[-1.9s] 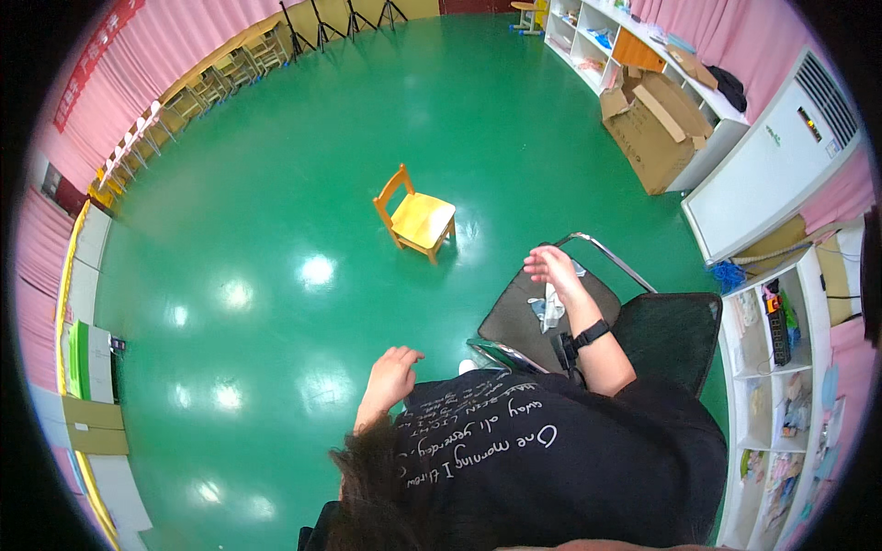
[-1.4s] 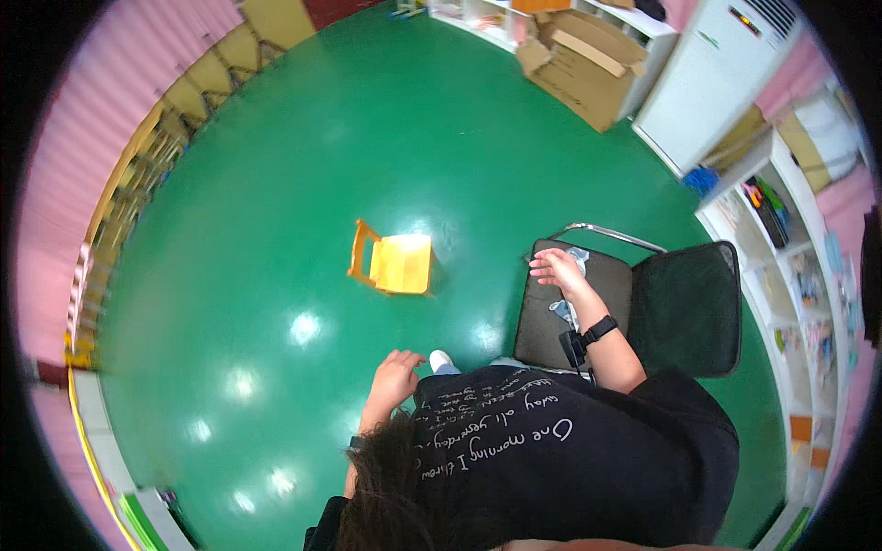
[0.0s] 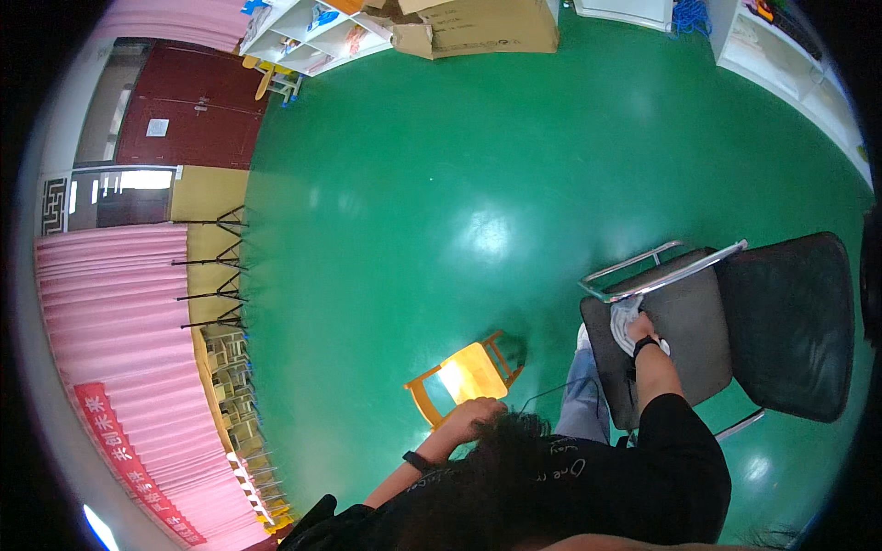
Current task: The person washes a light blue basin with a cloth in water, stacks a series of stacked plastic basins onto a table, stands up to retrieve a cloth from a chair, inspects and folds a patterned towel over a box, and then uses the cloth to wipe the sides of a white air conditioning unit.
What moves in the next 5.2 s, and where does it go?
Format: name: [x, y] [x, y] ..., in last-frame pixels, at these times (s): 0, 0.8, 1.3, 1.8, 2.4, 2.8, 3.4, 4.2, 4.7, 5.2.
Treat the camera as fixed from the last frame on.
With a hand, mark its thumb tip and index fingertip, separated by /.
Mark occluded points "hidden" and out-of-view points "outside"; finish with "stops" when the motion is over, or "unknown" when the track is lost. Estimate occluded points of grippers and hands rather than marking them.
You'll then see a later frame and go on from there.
blue and white bear-print towel: [628, 325] [492, 255] [389, 118] outside outside outside outside outside outside outside
left hand: [494, 420]/[503, 408] [439, 287]/[447, 276] [408, 155]/[421, 140] [412, 31]/[419, 32] outside outside outside outside outside outside
right hand: [624, 324]/[639, 314] [512, 246]/[521, 237] [413, 120]/[425, 105] outside outside outside outside outside outside outside

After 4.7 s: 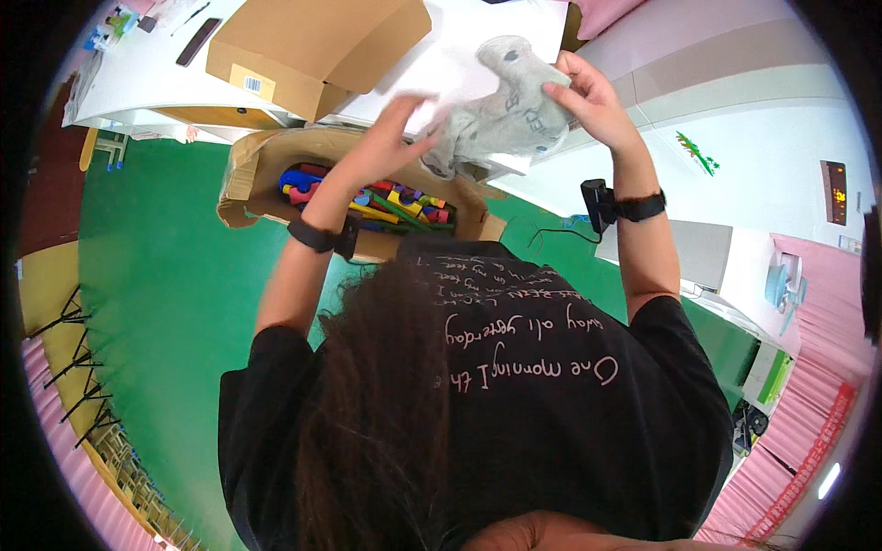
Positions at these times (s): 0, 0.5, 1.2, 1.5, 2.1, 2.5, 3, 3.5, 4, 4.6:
blue and white bear-print towel: [503, 113] [502, 144] [489, 80] [482, 94] [482, 101] [477, 118] [470, 137] [470, 150] [483, 109] [474, 97]
left hand: [435, 142]/[431, 101] [473, 110]/[468, 89] outside [424, 88]/[418, 65] [421, 151]/[415, 135] [413, 148]/[405, 143] [422, 218]/[421, 214] [400, 237]/[411, 212] [410, 112]/[428, 96] [442, 31]/[440, 32]
right hand: [542, 90]/[550, 90] [575, 142]/[586, 125] [576, 16]/[575, 10] [533, 90]/[549, 79] [507, 182]/[507, 181] [505, 203]/[503, 187] [501, 225]/[510, 197] [516, 257]/[509, 238] [543, 150]/[545, 143] [536, 64]/[546, 66]

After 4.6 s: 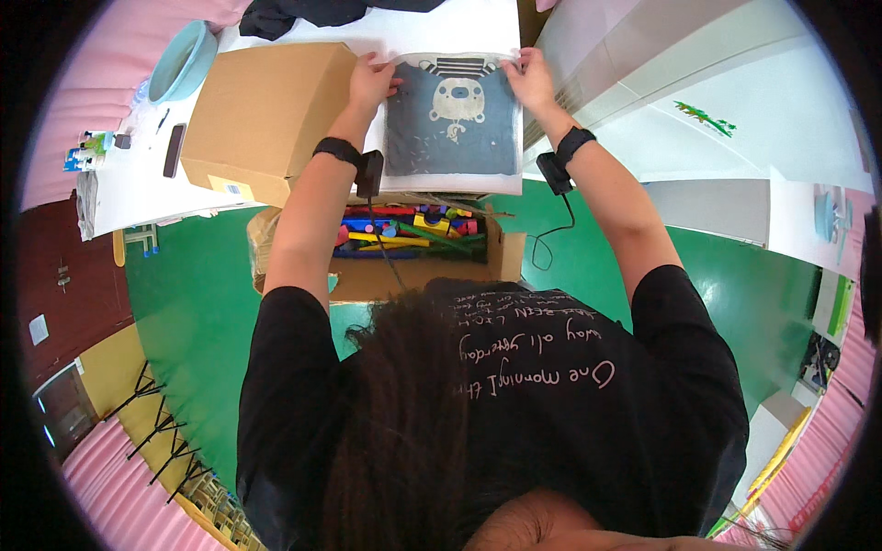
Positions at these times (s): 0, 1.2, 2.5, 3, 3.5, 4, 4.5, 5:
blue and white bear-print towel: [452, 118] [461, 129] [453, 169] [444, 152] [445, 151] [446, 153] [454, 175] [447, 148]
left hand: [393, 62]/[393, 61] [378, 233]/[366, 209] [379, 222]/[402, 202] [394, 138]/[390, 114] [425, 158]/[422, 130] [397, 191]/[409, 167] [388, 152]/[397, 135] [404, 178]/[393, 150]
right hand: [504, 60]/[518, 58] [465, 142]/[453, 109] [521, 211]/[505, 200] [490, 126]/[491, 101] [447, 165]/[432, 137] [494, 190]/[486, 164] [509, 138]/[505, 124] [437, 176]/[418, 148]

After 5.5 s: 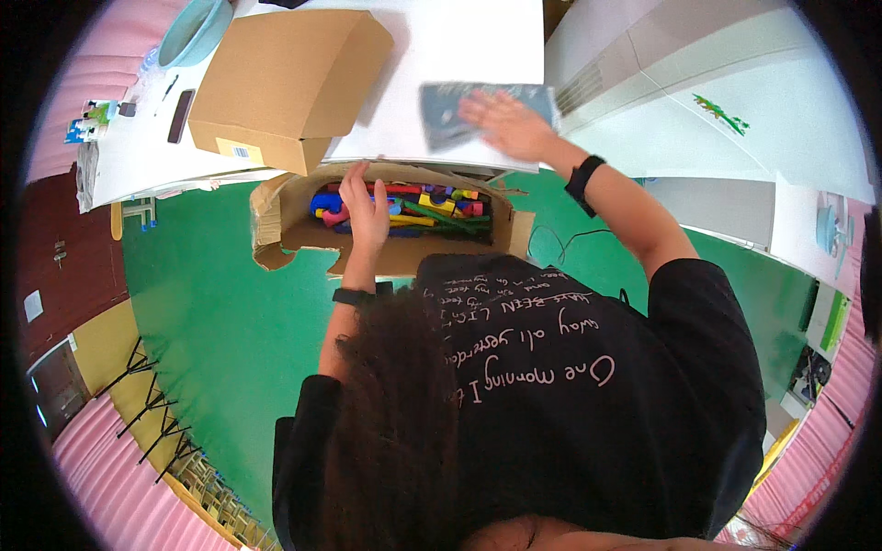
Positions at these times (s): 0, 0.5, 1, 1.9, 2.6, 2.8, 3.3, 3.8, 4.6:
blue and white bear-print towel: [482, 113] [445, 126] [501, 67] [783, 99] hidden hidden [743, 41] hidden hidden
left hand: [380, 183]/[366, 164] [388, 212]/[381, 193] [414, 231]/[419, 220] [433, 217]/[441, 213] [413, 229]/[418, 225] [420, 231]/[425, 226] [427, 232]/[430, 225] [436, 239]/[444, 233] [521, 249]/[524, 239]
right hand: [481, 137]/[461, 110] [439, 154]/[418, 129] [485, 87]/[480, 59] [826, 157]/[810, 113] unknown

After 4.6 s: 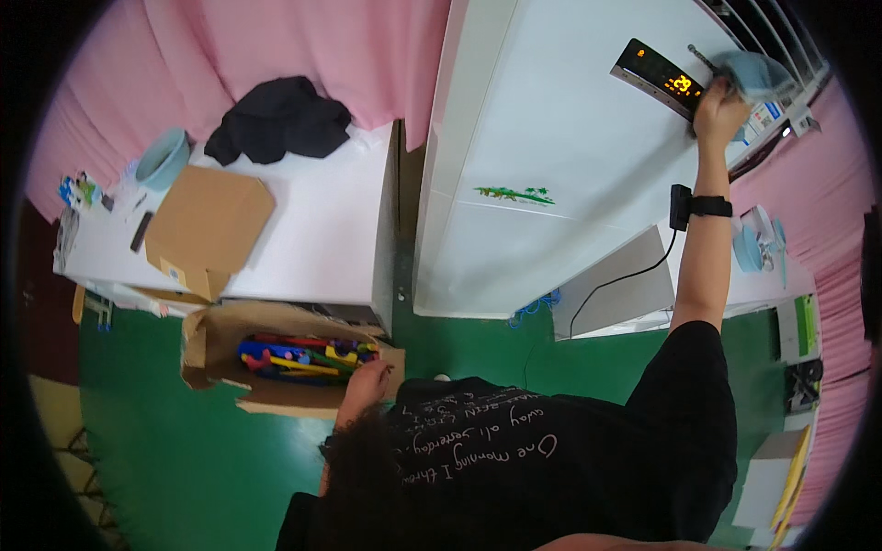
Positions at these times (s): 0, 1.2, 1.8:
blue and white bear-print towel: [748, 80] [558, 89] [567, 141]
left hand: [384, 375]/[388, 367] [369, 388]/[370, 382] [350, 386]/[353, 382]
right hand: [713, 74]/[719, 68] [513, 100]/[531, 76] [540, 151]/[550, 136]

